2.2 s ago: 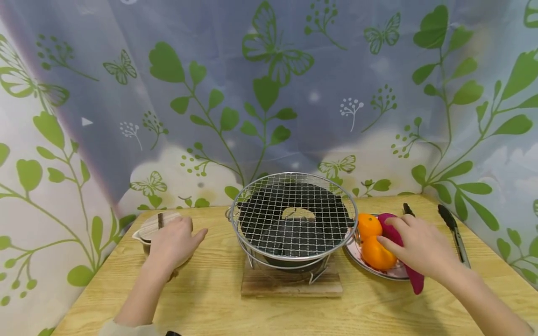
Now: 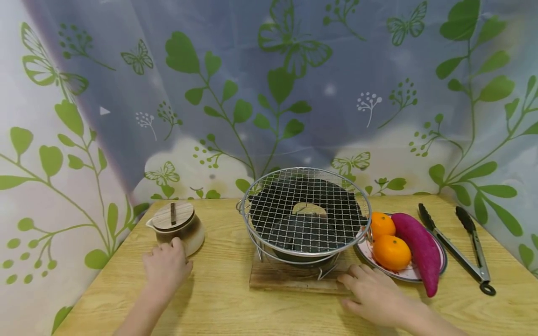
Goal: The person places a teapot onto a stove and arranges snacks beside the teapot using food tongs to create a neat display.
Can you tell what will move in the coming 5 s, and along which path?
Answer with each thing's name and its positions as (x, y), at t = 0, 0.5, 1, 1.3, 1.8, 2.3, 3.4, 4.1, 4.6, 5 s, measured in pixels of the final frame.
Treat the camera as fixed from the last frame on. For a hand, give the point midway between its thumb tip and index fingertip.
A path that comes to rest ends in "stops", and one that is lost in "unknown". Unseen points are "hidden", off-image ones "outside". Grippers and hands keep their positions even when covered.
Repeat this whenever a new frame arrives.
ceramic teapot with wooden lid: (179, 230) (179, 230) (177, 229) (176, 230) (175, 232) (176, 225) (200, 190) (215, 175) (224, 164) (236, 161)
left hand: (189, 253) (180, 251) (176, 253) (175, 255) (171, 257) (165, 250) (174, 216) (188, 205) (195, 193) (205, 188)

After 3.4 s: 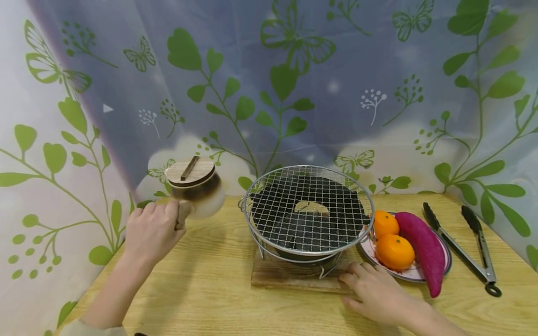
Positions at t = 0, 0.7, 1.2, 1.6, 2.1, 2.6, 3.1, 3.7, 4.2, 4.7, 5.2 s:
ceramic teapot with wooden lid: (197, 189) (210, 174) (220, 163) (230, 159) (249, 160) (267, 161) (279, 164) stops
left hand: (176, 214) (189, 203) (196, 191) (206, 186) (226, 183) (244, 182) (253, 181) (252, 187) stops

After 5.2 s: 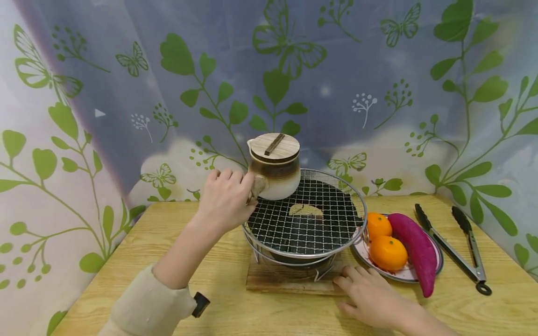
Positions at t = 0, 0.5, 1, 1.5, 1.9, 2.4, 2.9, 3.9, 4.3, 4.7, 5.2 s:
left hand: (250, 189) (247, 194) (239, 198) (233, 214) (232, 242) (244, 266) (255, 272) (259, 282) stops
right hand: (333, 286) (332, 287) (332, 287) (333, 287) (336, 288) (346, 280) (364, 268) (403, 241) (416, 236) (428, 231) (438, 227)

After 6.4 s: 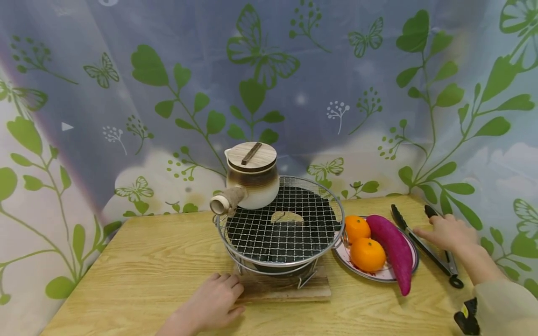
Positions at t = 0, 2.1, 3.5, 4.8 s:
metal tongs with black tips: (430, 246) (438, 241) (433, 228) (438, 261)
right hand: (414, 224) (424, 240) (421, 227) (402, 257)

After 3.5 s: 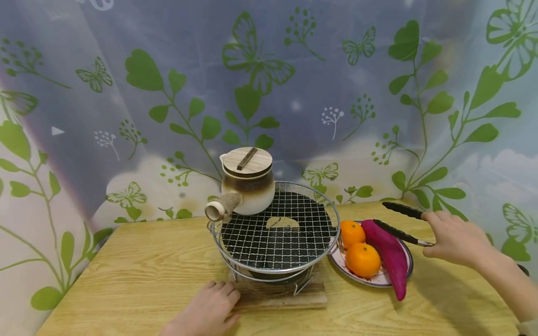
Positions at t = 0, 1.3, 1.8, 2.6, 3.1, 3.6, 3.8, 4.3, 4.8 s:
metal tongs with black tips: (429, 232) (432, 264) (428, 265) (429, 267) (430, 262) (439, 251) (441, 244) (445, 232) (435, 224)
orange: (362, 259) (362, 259) (362, 259) (362, 256) (362, 247) (367, 229) (368, 222) (368, 210) (354, 206)
right hand: (414, 231) (397, 261) (394, 267) (391, 268) (395, 258) (408, 241) (411, 235) (416, 224) (399, 220)

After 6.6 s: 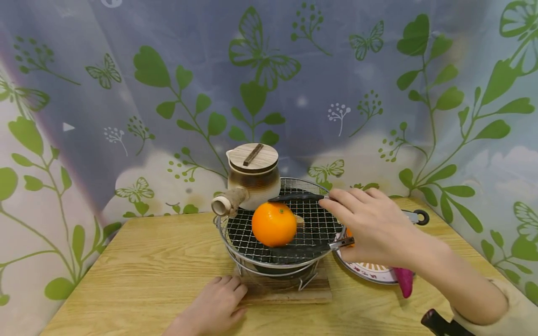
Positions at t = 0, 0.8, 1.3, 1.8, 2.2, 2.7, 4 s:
metal tongs with black tips: (345, 221) (324, 225) (320, 227) (320, 227) (332, 224) (373, 210) (427, 219)
orange: (274, 224) (257, 231) stops
right hand: (328, 221) (310, 223) (305, 225) (307, 225) (318, 222) (352, 209) (397, 217)

